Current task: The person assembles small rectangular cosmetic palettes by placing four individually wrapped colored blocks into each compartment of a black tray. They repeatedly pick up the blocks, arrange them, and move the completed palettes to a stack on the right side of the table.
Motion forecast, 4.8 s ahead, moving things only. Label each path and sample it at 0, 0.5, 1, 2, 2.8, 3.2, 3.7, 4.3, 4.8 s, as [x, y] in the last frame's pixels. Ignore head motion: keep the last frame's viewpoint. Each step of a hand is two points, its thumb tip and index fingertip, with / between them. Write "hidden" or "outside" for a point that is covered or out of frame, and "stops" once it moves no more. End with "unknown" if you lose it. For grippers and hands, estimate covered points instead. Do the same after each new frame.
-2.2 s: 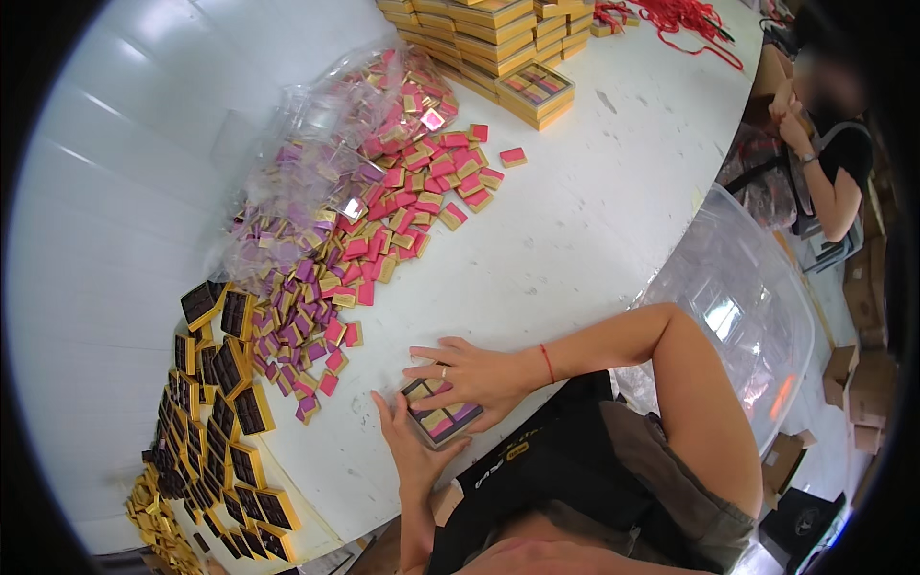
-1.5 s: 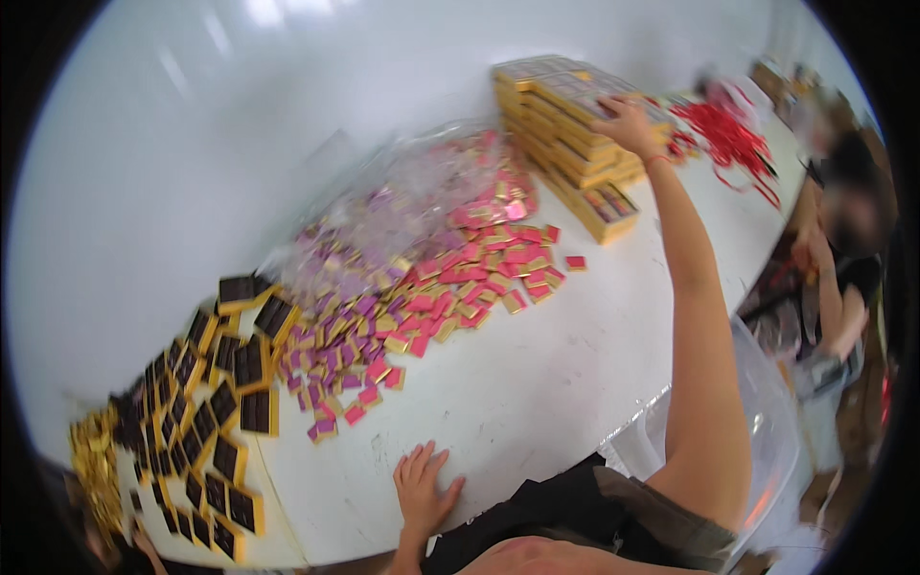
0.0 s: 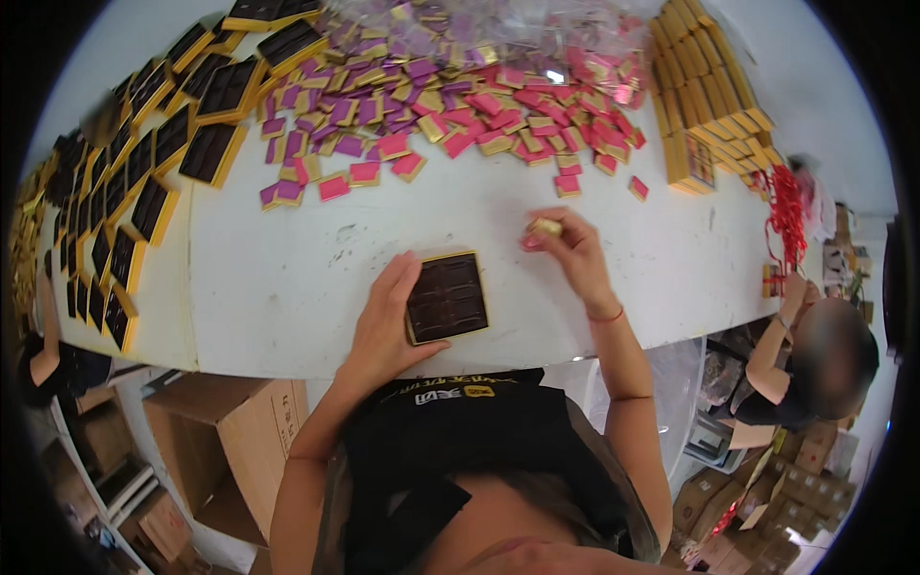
pink and gold block: [540, 234] [412, 283] [428, 285] [442, 284] [458, 283] [442, 282] [439, 282] [445, 283] [471, 295]
pink and gold block: hidden hidden hidden hidden [589, 187] [447, 299] [504, 301] [479, 308] [480, 311]
left hand: [443, 343]/[417, 263] [453, 345]/[425, 261] [451, 337]/[438, 277] [454, 335]/[450, 282] [455, 336]/[443, 270] [452, 333]/[429, 260] [452, 334]/[433, 266] [450, 337]/[434, 264] [395, 128]/[386, 105]
right hand: [531, 235]/[526, 214] [441, 282]/[433, 275] [381, 121]/[376, 100] [483, 280]/[465, 264] [579, 192]/[580, 174] [462, 304]/[463, 293] [509, 301]/[499, 287] [489, 335]/[475, 306] [481, 333]/[472, 313]

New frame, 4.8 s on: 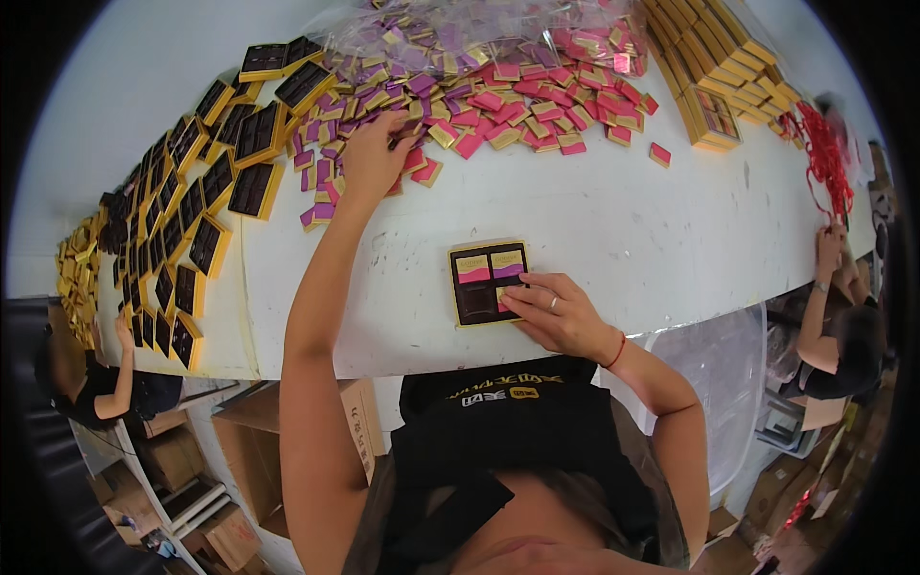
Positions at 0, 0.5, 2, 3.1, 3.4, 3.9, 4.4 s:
black tray with gold rim: [490, 283] [492, 288] [504, 299] [502, 308] [503, 317] [551, 266] [762, 36]
pink and gold block: [471, 269] [471, 269] [471, 269] [482, 285] [490, 290] [562, 234] hidden
purple and gold block: [507, 263] [507, 263] [507, 263] [519, 291] [523, 299] [579, 260] hidden
pink and gold block: [510, 299] [515, 309] [515, 309] [515, 321] [517, 328] [569, 288] hidden
purple and gold block: [404, 131] [473, 269] [489, 316] [486, 323] [485, 331] [524, 270] hidden
clear plastic lid: hidden hidden [483, 47] [504, 313] [503, 318] [548, 267] [764, 34]
left hand: [413, 141]/[402, 122] [464, 285]/[452, 276] [484, 340]/[496, 305] [490, 348]/[474, 282] [490, 361]/[471, 278] [470, 346]/[458, 291] [470, 329]/[468, 299]
right hand: [521, 323]/[507, 303] [490, 289]/[484, 238] [496, 85]/[462, 13] [501, 309]/[493, 274] [510, 362]/[492, 288] [552, 313]/[553, 251] [747, 41]/[769, 35]

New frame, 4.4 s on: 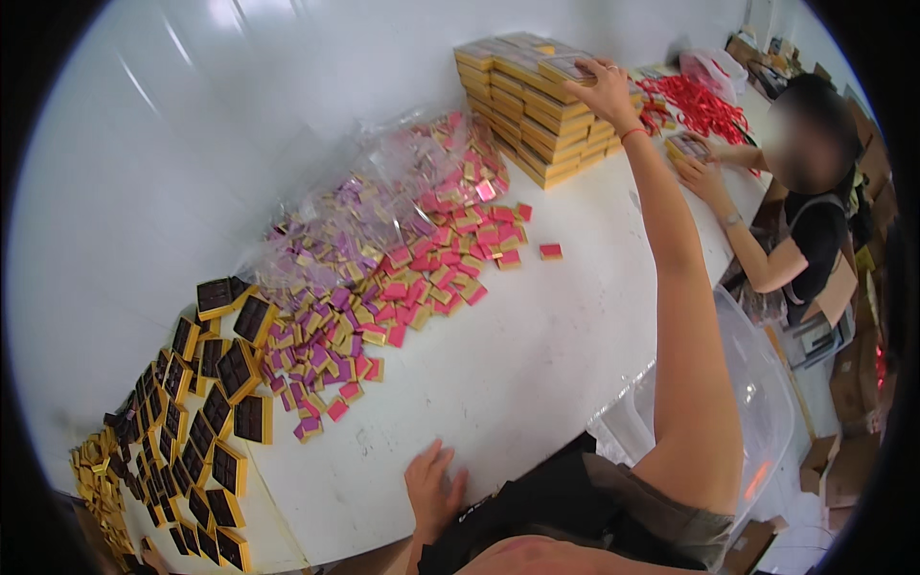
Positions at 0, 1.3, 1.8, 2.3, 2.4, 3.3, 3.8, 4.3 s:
black tray with gold rim: [237, 368] [292, 385] [448, 448] stops
pink and gold block: [551, 252] [548, 261] [435, 447] stops
left hand: [464, 474]/[449, 454] [321, 393]/[272, 368] [474, 482]/[419, 422] [474, 475]/[437, 444] [473, 473]/[438, 449] [477, 475]/[447, 442] [385, 414]/[363, 397] [372, 413]/[376, 400]
right hand: [562, 89]/[577, 63] [540, 272]/[549, 255] [458, 439]/[443, 440] [464, 474]/[444, 452] [453, 452]/[441, 441] [482, 425]/[457, 422] [490, 463]/[456, 425] [419, 381]/[391, 367]

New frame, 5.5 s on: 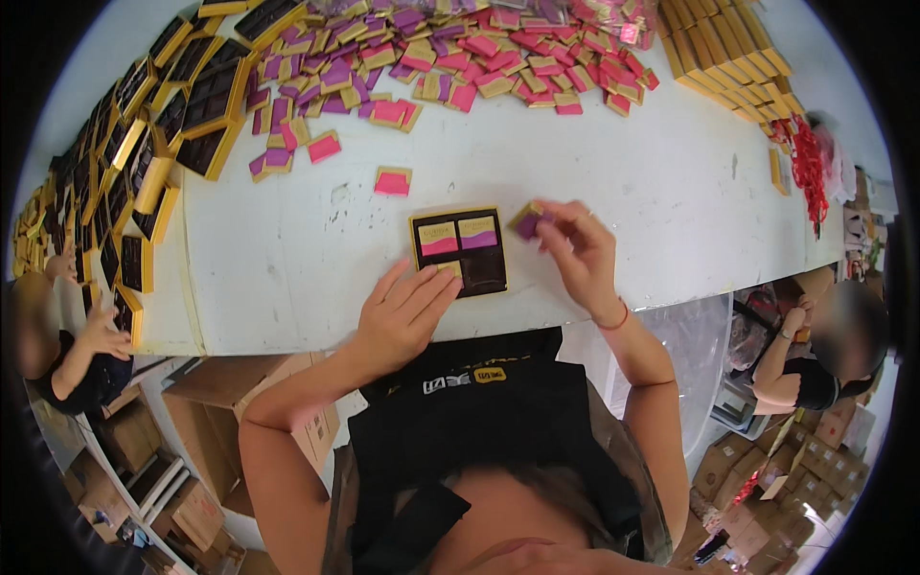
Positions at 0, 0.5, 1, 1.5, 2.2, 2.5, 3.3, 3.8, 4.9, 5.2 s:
black tray with gold rim: [459, 254] [460, 251] [462, 252] [464, 253] [466, 253] [467, 257] [687, 177] [691, 104] stops
pink and gold block: hidden [532, 86] [512, 237] [487, 274] [488, 272] [490, 274] hidden hidden hidden hidden
clear plastic lid: hidden hidden hidden hidden outside [468, 256] [689, 175] [694, 102] stops
black tray with gold rim: [216, 95] [216, 95] [216, 95] [216, 95] [216, 95] [216, 95] [214, 93] [415, 203] [441, 246] [443, 244]
pink and gold block: hidden hidden [536, 112] [536, 112] [536, 112] [536, 112] [536, 112] [528, 116] [417, 233] [420, 230]
left hand: [430, 303]/[451, 281] [432, 299]/[455, 279] [436, 299]/[457, 279] [444, 298]/[468, 272] [466, 300]/[436, 219] [470, 299]/[422, 215] [230, 129]/[206, 109] [423, 252]/[407, 237] [447, 290]/[430, 244] [447, 289]/[433, 243]
right hand: [540, 225]/[539, 194] [526, 92]/[527, 70] [528, 231]/[517, 217] [503, 274]/[488, 262] [515, 25]/outside [516, 286]/[489, 199] [665, 190]/[700, 172] [524, 130]/[529, 109] [460, 213]/[441, 187] [431, 117]/[424, 98]

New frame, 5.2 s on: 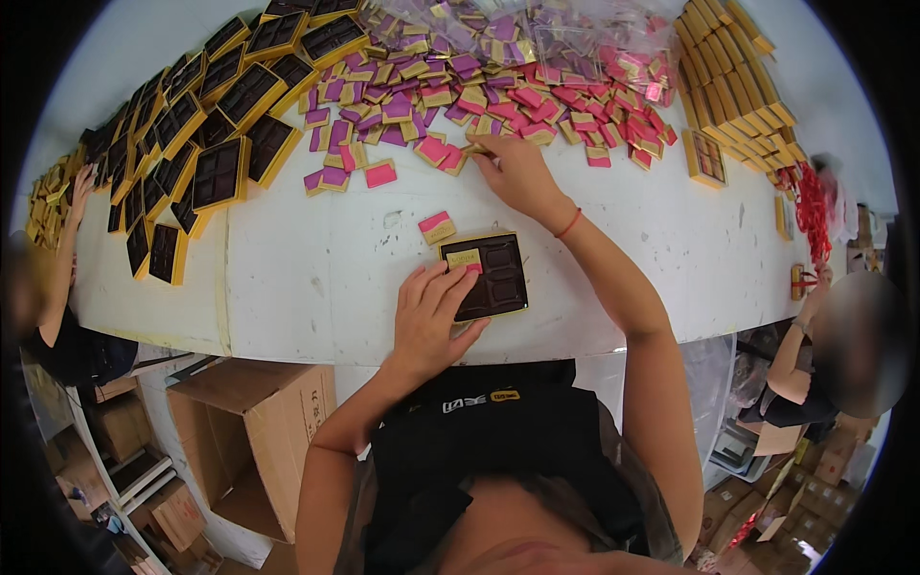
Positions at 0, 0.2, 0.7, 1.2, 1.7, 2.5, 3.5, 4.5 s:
black tray with gold rim: [483, 277] [484, 278] [487, 280] [485, 282] [487, 282] [483, 281] [483, 282] [502, 282]
purple and gold block: [479, 151] [505, 187] [507, 252] [497, 267] stops
purple and gold block: hidden hidden hidden hidden [482, 135] [466, 304] stops
pink and gold block: hidden hidden hidden hidden hidden [524, 162] [503, 285] [509, 299]
left hand: [479, 320]/[473, 276] [474, 317]/[466, 271] [460, 287]/[457, 246] [485, 324]/[486, 265] [462, 329]/[458, 300] [458, 326]/[456, 318] [459, 328]/[477, 304] [532, 62]/[517, 31]
right hand: [476, 160]/[470, 142] [504, 187]/[493, 173] [506, 258]/[509, 248] [511, 281]/[498, 263] [485, 145]/[482, 123] [472, 305]/[464, 291] [522, 278]/[516, 264] [499, 321]/[499, 290]

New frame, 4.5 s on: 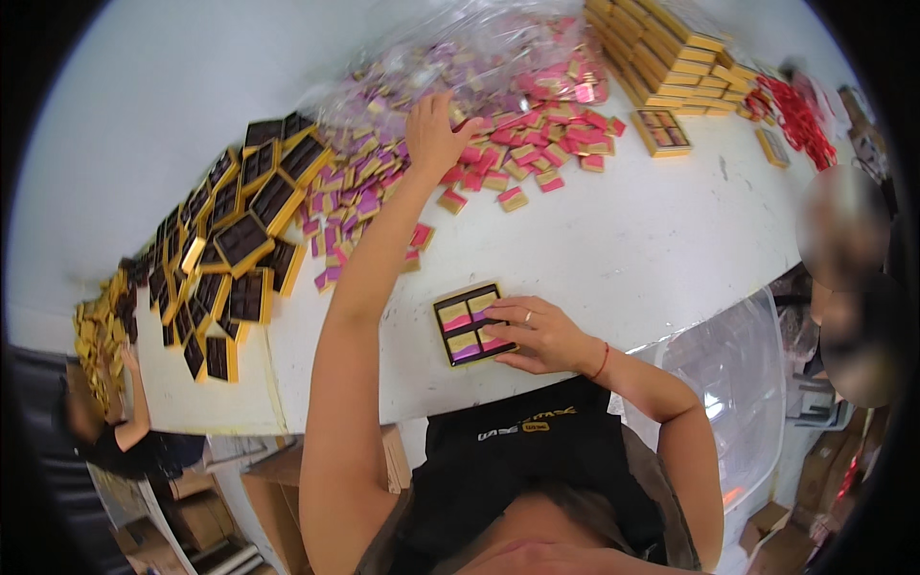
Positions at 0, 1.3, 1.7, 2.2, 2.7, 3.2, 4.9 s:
black tray with gold rim: [476, 323] [471, 329] [515, 312] [717, 157] [697, 131] stops
pink and gold block: [454, 316] [451, 317] [489, 299] hidden hidden hidden hidden
purple and gold block: [463, 345] [463, 348] [493, 331] hidden hidden hidden hidden
pink and gold block: [493, 336] [492, 340] [529, 331] hidden hidden hidden hidden
clear plastic lid: [453, 103] [466, 332] [516, 311] [719, 155] [697, 128] stops
black tray with gold rim: [250, 296] [250, 296] [250, 296] [250, 296] [264, 300] [491, 314] [484, 335]
pink and gold block: [549, 181] [549, 181] [549, 181] [549, 181] [549, 181] [551, 200] hidden
left hand: [466, 117]/[443, 95] [463, 379]/[429, 307] [460, 382]/[452, 327] [322, 345]/[299, 326] [287, 313]/[275, 313] [500, 358]/[499, 347] [491, 381]/[471, 349]
right hand: [501, 358]/[489, 331] [492, 366]/[448, 330] [530, 344]/[496, 306] [709, 162]/[717, 141] [603, 178]/[601, 150] [558, 208]/[557, 189] [457, 318]/[451, 312]

